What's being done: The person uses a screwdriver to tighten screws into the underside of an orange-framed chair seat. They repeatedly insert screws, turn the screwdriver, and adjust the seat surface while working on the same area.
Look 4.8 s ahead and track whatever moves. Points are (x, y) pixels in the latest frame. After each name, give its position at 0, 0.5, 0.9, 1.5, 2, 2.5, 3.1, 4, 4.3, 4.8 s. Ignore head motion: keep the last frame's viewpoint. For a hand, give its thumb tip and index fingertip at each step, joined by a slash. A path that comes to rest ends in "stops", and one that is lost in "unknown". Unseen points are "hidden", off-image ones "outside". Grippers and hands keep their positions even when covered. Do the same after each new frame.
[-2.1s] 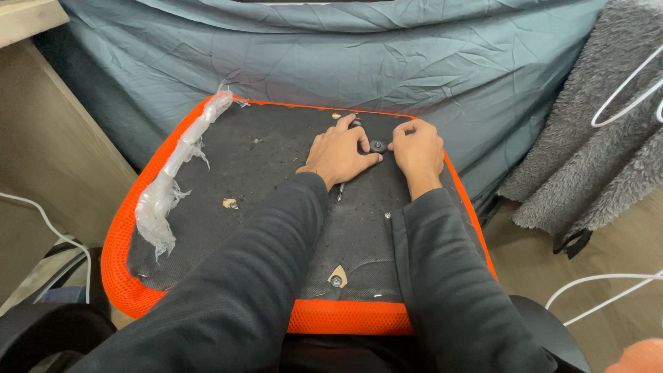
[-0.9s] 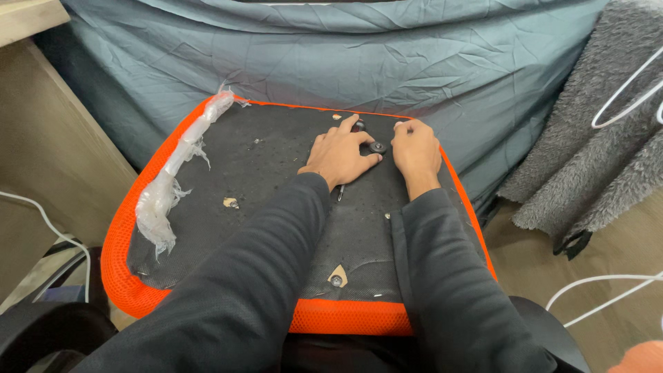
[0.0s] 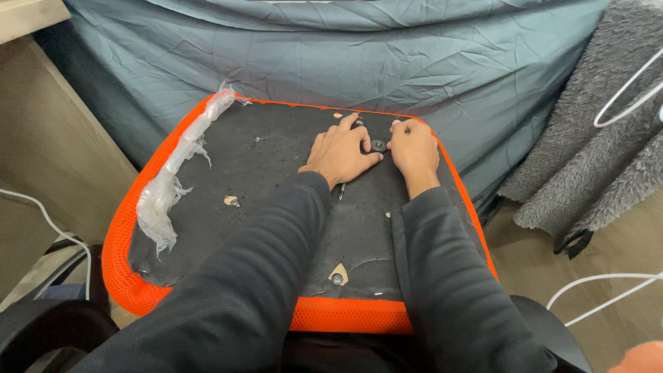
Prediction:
left hand: (379, 161)/(363, 155) (378, 160)/(367, 145) (378, 161)/(363, 145) (378, 161)/(363, 148) (378, 162)/(363, 149) (379, 161)/(369, 143) (377, 162)/(363, 148) (377, 160)/(369, 142) (376, 162)/(362, 146) (377, 162)/(363, 152)

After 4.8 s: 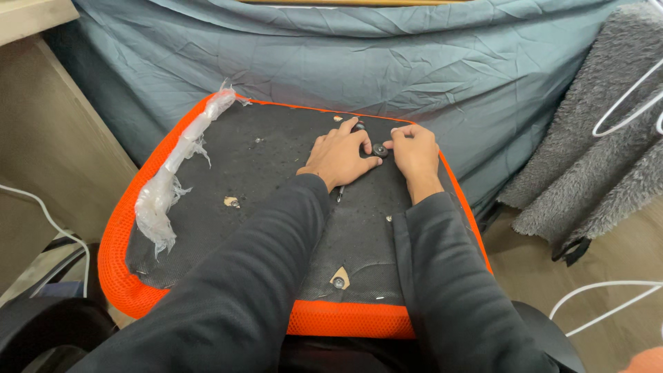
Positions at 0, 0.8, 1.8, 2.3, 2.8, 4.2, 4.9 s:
round black plastic disc with screw: (380, 150) (377, 148) (385, 144) (388, 134) (369, 133) (352, 119) (366, 141)
screwdriver with black and red handle: (341, 192) (341, 192) (341, 192) (341, 192) (341, 192) (393, 134) (397, 131)
left hand: (377, 166)/(364, 156) (381, 160)/(374, 139) (380, 161)/(372, 144) (383, 159)/(371, 142) (377, 143)/(362, 127) (359, 123)/(353, 119) (364, 138)/(361, 137)
right hand: (396, 130)/(394, 137) (385, 137)/(387, 132) (388, 140)/(394, 130) (392, 132)/(401, 119) (386, 127)/(386, 126) (393, 124)/(390, 126) (395, 119)/(394, 118)

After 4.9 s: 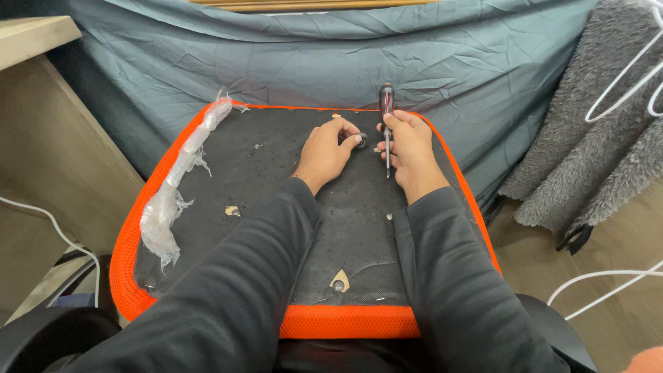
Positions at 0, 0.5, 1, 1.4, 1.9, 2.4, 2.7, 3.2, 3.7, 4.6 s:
round black plastic disc with screw: (360, 140) (332, 114) (291, 110) (320, 121) stops
screwdriver with black and red handle: (387, 128) (364, 133) (294, 186) stops
left hand: (358, 137)/(354, 136) (326, 112)/(326, 111) (283, 109)/(286, 108) (312, 118)/(310, 115) (318, 127)/(324, 116) (314, 120)/(316, 111) (320, 122)/(319, 112) (323, 128)/(323, 109) stops
right hand: (387, 116)/(387, 115) (360, 119)/(368, 119) (305, 163)/(307, 150) (328, 135)/(331, 123) (327, 127)/(329, 119) (330, 121)/(329, 114) (330, 120)/(330, 115) (332, 126)/(337, 115) (330, 127)/(335, 118) (328, 129)/(334, 117)

